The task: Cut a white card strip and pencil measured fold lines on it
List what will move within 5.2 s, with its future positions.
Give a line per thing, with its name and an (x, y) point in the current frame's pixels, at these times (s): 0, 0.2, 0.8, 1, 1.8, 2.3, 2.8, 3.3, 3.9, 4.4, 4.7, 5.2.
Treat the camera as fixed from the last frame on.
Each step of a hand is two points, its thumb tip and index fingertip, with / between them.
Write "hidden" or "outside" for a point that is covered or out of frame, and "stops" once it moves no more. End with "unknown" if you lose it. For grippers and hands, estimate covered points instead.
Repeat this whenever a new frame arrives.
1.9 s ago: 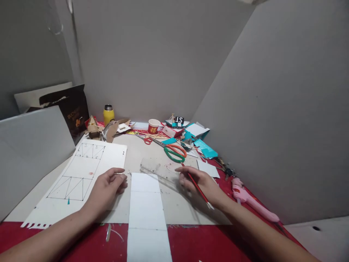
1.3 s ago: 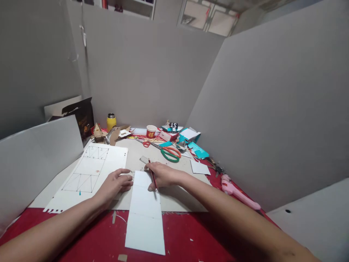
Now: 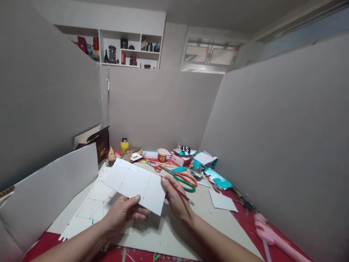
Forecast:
white card strip: (136, 186) (137, 186) (142, 184) (144, 184) (149, 179) (144, 184) (143, 183) (142, 183) (142, 184) (142, 194) (143, 195) (142, 185)
red pencil: (179, 191) (180, 195) (182, 198) (184, 198) (187, 202) (184, 202) (184, 199) (183, 200) (183, 203) (180, 207) (178, 207) (183, 202)
left hand: (143, 195)/(146, 197) (143, 194)/(144, 200) (134, 184)/(130, 190) (131, 180)/(128, 187) (130, 178)/(128, 185) (131, 180)/(130, 186) (128, 178)/(129, 185) (133, 183)/(134, 193) (136, 187)/(137, 197) (141, 206)/(139, 203) (138, 202)/(136, 204) (137, 186)/(139, 190)
right hand: (162, 179)/(161, 184) (163, 179)/(163, 184) (167, 181)/(167, 185) (168, 181)/(167, 184) (168, 181)/(165, 176) (160, 186)/(157, 183) (160, 186)/(157, 183) (160, 186)/(156, 182) (158, 189)/(154, 185) (154, 193)/(152, 193) (154, 193)/(150, 192) (158, 191)/(154, 184)

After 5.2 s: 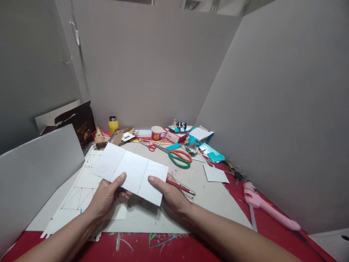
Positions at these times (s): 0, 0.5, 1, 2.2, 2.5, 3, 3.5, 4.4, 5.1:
white card strip: (131, 173) (131, 170) (139, 202) (142, 217) (142, 216) (139, 219) (138, 216) (138, 216) (136, 211)
red pencil: (180, 187) (181, 182) (183, 170) (174, 190) (174, 190) (175, 193) (175, 189) (175, 195) (173, 190)
left hand: (126, 174)/(130, 176) (124, 171)/(126, 175) (125, 176)/(125, 186) (135, 189)/(134, 201) (134, 188)/(136, 197) (133, 191)/(139, 194) (133, 185)/(139, 188) (133, 185)/(133, 192) (131, 180)/(133, 185)
right hand: (151, 178)/(146, 169) (155, 172)/(152, 172) (159, 160)/(154, 162) (144, 186)/(143, 188) (145, 185)/(144, 188) (143, 187)/(143, 191) (144, 184)/(143, 184) (144, 184)/(142, 185) (144, 182)/(146, 187)

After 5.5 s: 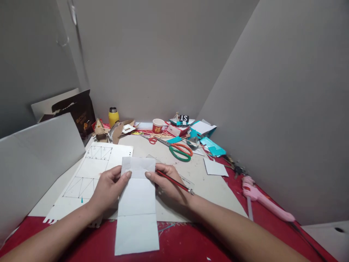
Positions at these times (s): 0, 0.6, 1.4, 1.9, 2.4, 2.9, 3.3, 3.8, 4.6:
white card strip: (137, 202) (135, 205) (132, 197) (114, 180) (143, 206) (149, 209) stops
red pencil: (174, 182) (178, 170) (181, 176) (179, 180) (202, 167) (195, 178) (181, 187) (179, 190) (191, 170)
clear plastic ruler: (184, 180) (171, 172) (160, 164) (159, 170) (173, 158) (160, 158) (157, 180) (149, 188) (153, 159)
left hand: (132, 173)/(131, 179) (135, 175)/(139, 171) (128, 169)/(123, 160) (114, 157)/(110, 150) (134, 181)/(135, 169) (148, 212)/(150, 188) (146, 181)/(148, 180) (143, 186)/(146, 186) (131, 167)/(132, 167)
right hand: (146, 174)/(147, 178) (151, 162)/(150, 172) (173, 174)/(169, 166) (180, 176)/(171, 172) (183, 162)/(179, 166) (171, 168)/(172, 170) (167, 177)/(161, 181) (163, 183)/(156, 177) (165, 166)/(165, 174)

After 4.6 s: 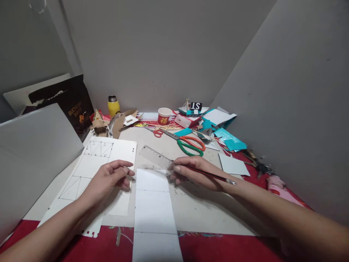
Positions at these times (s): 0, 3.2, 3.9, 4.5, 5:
red pencil: (207, 174) (60, 151) (118, 114) (150, 138) (148, 149)
clear plastic ruler: (158, 159) (150, 173) stops
large white cardboard sheet: (35, 156) hidden (41, 173) (48, 165) (14, 192)
right hand: (173, 167)/(172, 176) (41, 151)/(36, 148) (105, 108)/(100, 103) (137, 134)/(132, 130) (135, 145)/(128, 140)

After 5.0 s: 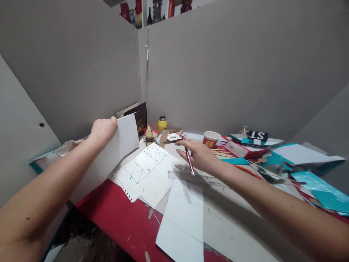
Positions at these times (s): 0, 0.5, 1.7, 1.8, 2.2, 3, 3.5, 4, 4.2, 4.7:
red pencil: (189, 156) (191, 161) (193, 170) (195, 170) (221, 190) (186, 183) (174, 169) (176, 162) (195, 150) (214, 177)
large white cardboard sheet: (109, 155) hidden (100, 165) (96, 163) (96, 163) (103, 161) (100, 153) (87, 159) stops
right hand: (178, 150)/(174, 146) (181, 155)/(176, 150) (183, 164)/(178, 160) (183, 164)/(179, 160) (204, 178)/(197, 172) (171, 175)/(166, 169) (161, 163)/(157, 159) (161, 152)/(158, 150) (177, 138)/(175, 134) (199, 165)/(195, 162)

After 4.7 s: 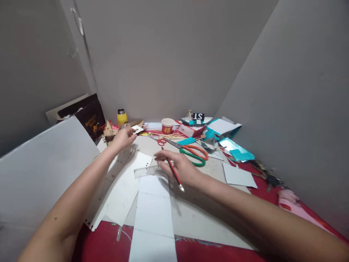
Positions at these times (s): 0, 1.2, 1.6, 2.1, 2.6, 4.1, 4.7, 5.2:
white card strip: (154, 218) (154, 218) (154, 218) (154, 218) (153, 224) (126, 179) (133, 175) (139, 175)
red pencil: (173, 170) (167, 173) (168, 172) (169, 167) (177, 158) (173, 150) (166, 147) (169, 143)
clear plastic ruler: (150, 172) (149, 172) (148, 168) (143, 149) (158, 145) (143, 139) (147, 140) (147, 140)
notebook sheet with pencil diagrams: (106, 186) (100, 191) (103, 190) (93, 202) (95, 179) stops
left hand: (140, 135)/(138, 130) (109, 151)/(107, 146) (112, 152)/(110, 147) (105, 154)/(103, 150) (150, 192)/(144, 177) (130, 149)/(134, 148) (132, 153)/(132, 153) (138, 158)/(139, 154)
right hand: (159, 162)/(155, 159) (165, 170)/(154, 164) (163, 167)/(153, 165) (157, 166)/(154, 158) (165, 158)/(162, 150) (150, 136)/(153, 147) (150, 141)/(151, 141) (151, 143)/(153, 142)

